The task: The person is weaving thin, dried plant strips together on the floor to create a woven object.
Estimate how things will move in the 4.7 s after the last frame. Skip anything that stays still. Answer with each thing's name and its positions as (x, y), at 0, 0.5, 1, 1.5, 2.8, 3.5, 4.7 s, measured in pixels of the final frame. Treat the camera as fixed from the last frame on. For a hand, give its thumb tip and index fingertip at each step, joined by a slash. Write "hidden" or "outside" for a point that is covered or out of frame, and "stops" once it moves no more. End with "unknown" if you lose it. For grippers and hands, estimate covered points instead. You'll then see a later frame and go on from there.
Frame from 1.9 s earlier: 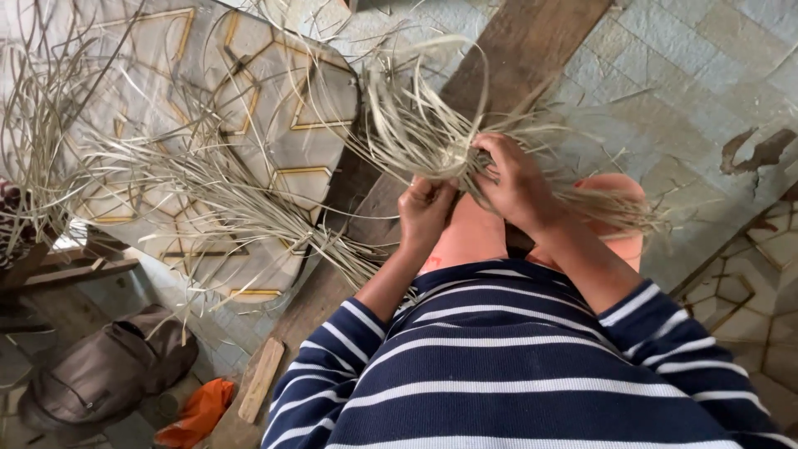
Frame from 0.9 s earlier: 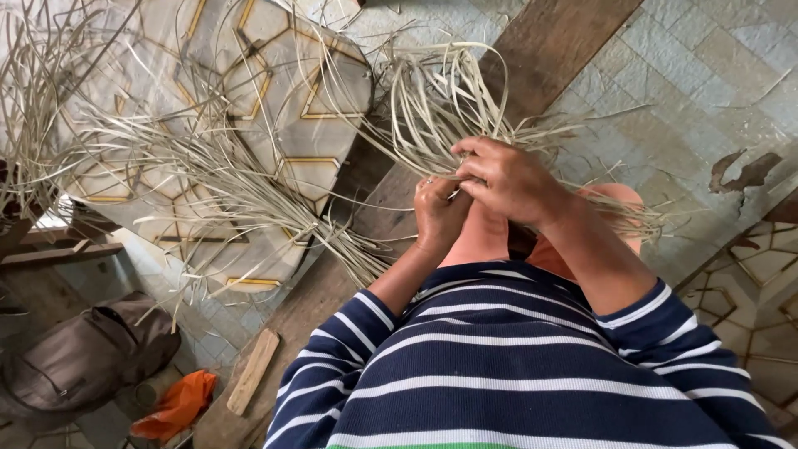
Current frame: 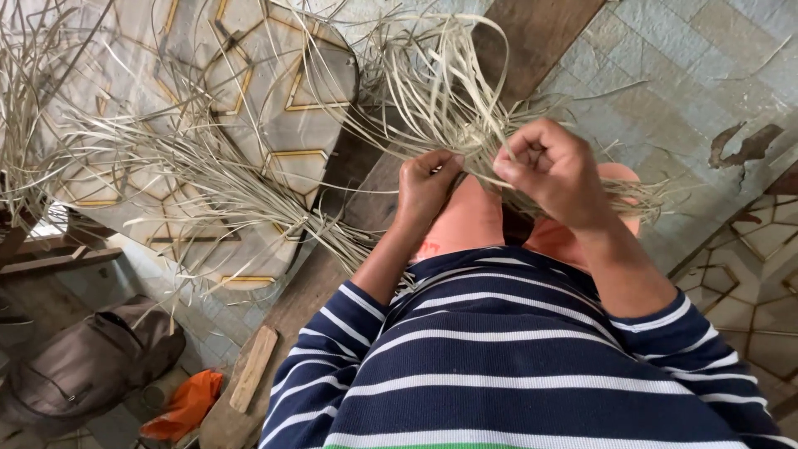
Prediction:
right hand: (498, 168)/(505, 152) (469, 173)/(476, 165) (472, 165)/(489, 177) (463, 158)/(462, 151) (467, 177)/(490, 194) (474, 177)/(474, 163) (468, 204)/(469, 183)

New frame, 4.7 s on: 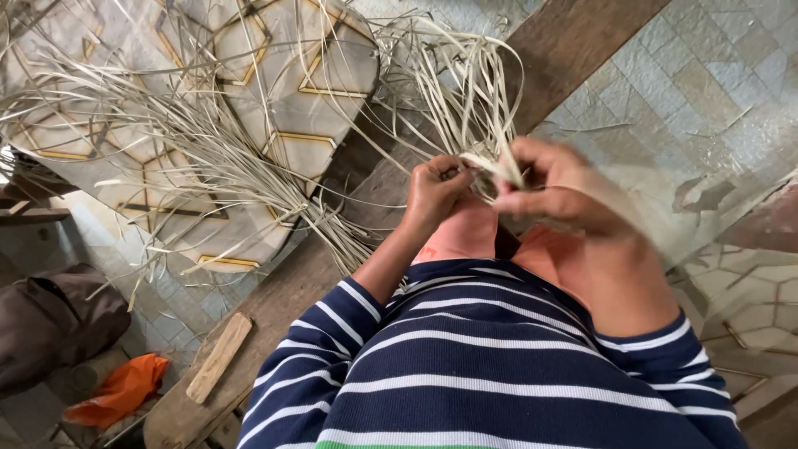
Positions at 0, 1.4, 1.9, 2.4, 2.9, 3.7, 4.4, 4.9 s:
left hand: (470, 176)/(468, 170) (474, 173)/(461, 160) (480, 173)/(480, 163) (481, 178)/(483, 170) (484, 174)/(489, 164) (479, 172)/(481, 164) (477, 173)/(470, 175) (479, 173)/(469, 180)
right hand: (491, 212)/(494, 191) (490, 175)/(500, 174) (494, 185)/(497, 179) (495, 192)/(497, 184) (514, 190)/(499, 181) (484, 196)/(488, 189) (477, 168)/(480, 157) (480, 169)/(486, 147)

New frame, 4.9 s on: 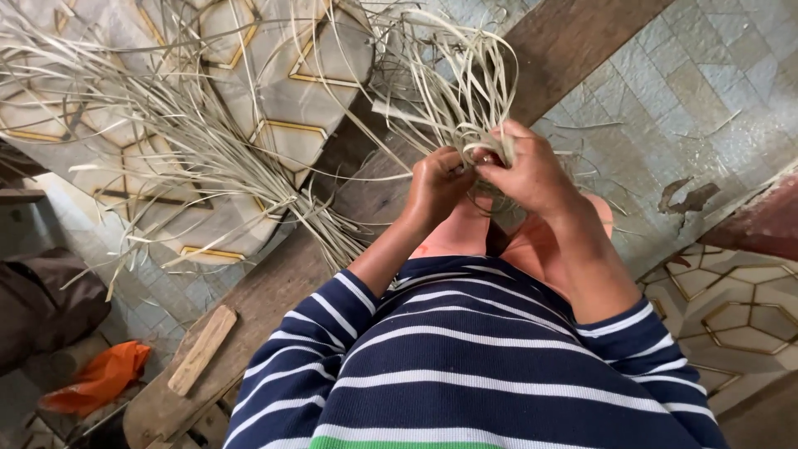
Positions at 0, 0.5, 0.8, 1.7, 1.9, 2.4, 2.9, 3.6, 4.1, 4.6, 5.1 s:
partly woven piece of dried plant strips: (478, 143) (489, 148) (491, 146) (488, 153) (488, 149) (488, 149) (482, 153) (474, 155) (475, 154) (485, 158) (484, 155)
left hand: (474, 172)/(464, 178) (479, 169)/(471, 151) (477, 159)/(472, 142) (482, 162)/(482, 145) (476, 162)/(474, 144) (475, 157)/(476, 151) (479, 174)/(475, 159) (469, 174)/(472, 167) (479, 167)/(478, 158) stops
right hand: (476, 169)/(483, 146) (476, 200)/(481, 190) (499, 170)/(511, 173) (491, 161)/(497, 168) (497, 156)/(503, 159) (482, 165)/(497, 155) (481, 158)/(482, 150) (466, 154)/(476, 148) (462, 167)/(472, 146) (474, 197)/(473, 182) (486, 177)/(495, 168)

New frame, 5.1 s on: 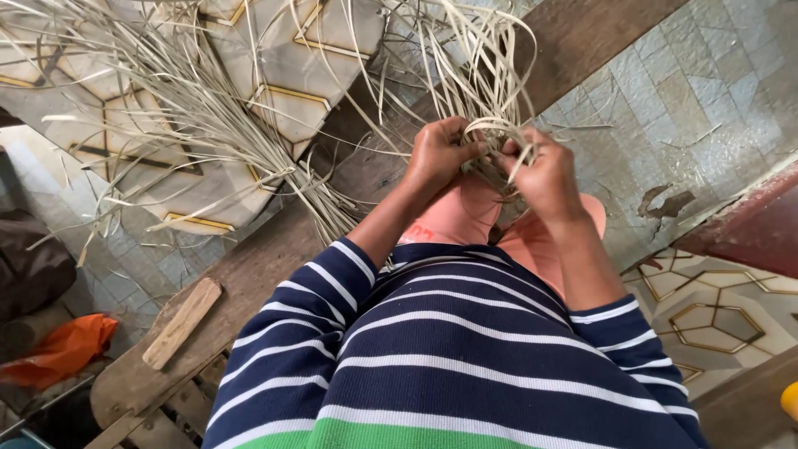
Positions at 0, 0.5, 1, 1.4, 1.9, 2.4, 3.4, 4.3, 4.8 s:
left hand: (487, 152)/(481, 141) (479, 157)/(477, 142) (484, 157)/(477, 149) (486, 156)/(481, 149) (481, 158)/(479, 150) (489, 163)/(489, 154) (474, 157)/(482, 155) (490, 152)/(478, 145) (462, 78)/(457, 75)
right hand: (493, 162)/(502, 153) (497, 160)/(502, 158) (503, 171)/(504, 163) (476, 177)/(490, 177) (480, 166)/(490, 171) (486, 162)/(491, 163) (531, 162)/(512, 123) (497, 181)/(490, 156) (487, 195)/(487, 200)

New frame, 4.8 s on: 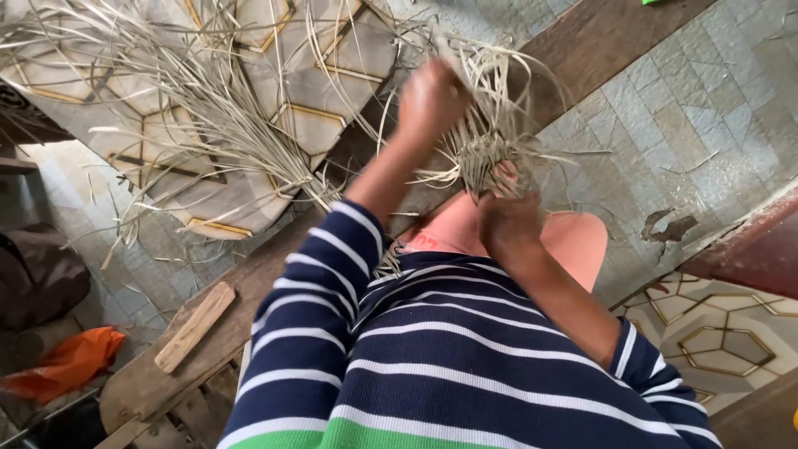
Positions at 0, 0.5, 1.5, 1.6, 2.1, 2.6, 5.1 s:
partly woven piece of dried plant strips: (486, 152) (486, 151) (466, 163) stops
left hand: (467, 98)/(462, 95) outside/(287, 7) outside (371, 21)/(313, 16) (468, 194)/(454, 182) (468, 177)/(460, 178) (507, 156)/(495, 95)
right hand: (490, 206)/(490, 210) (481, 216)/(501, 195) (483, 218)/(465, 208) (475, 220)/(464, 203) (469, 212)/(466, 207) (623, 242)/(625, 203) unknown

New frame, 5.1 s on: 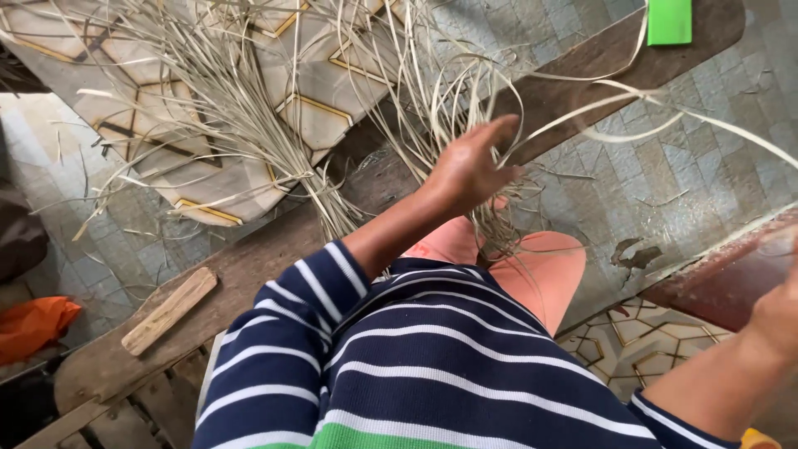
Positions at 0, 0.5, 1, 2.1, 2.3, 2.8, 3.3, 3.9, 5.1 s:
partly woven piece of dried plant strips: (480, 181) (492, 173) (487, 180) (487, 183) (492, 177) (492, 184) (493, 184) (474, 178) (497, 188)
left hand: (520, 175)/(516, 114) (527, 175)/(523, 183) (492, 175)/(495, 179) (487, 174)/(500, 178) (514, 194)/(525, 194) (506, 200)/(509, 202) (502, 174)/(496, 173) (474, 122)/(471, 130) (492, 202)/(477, 193)

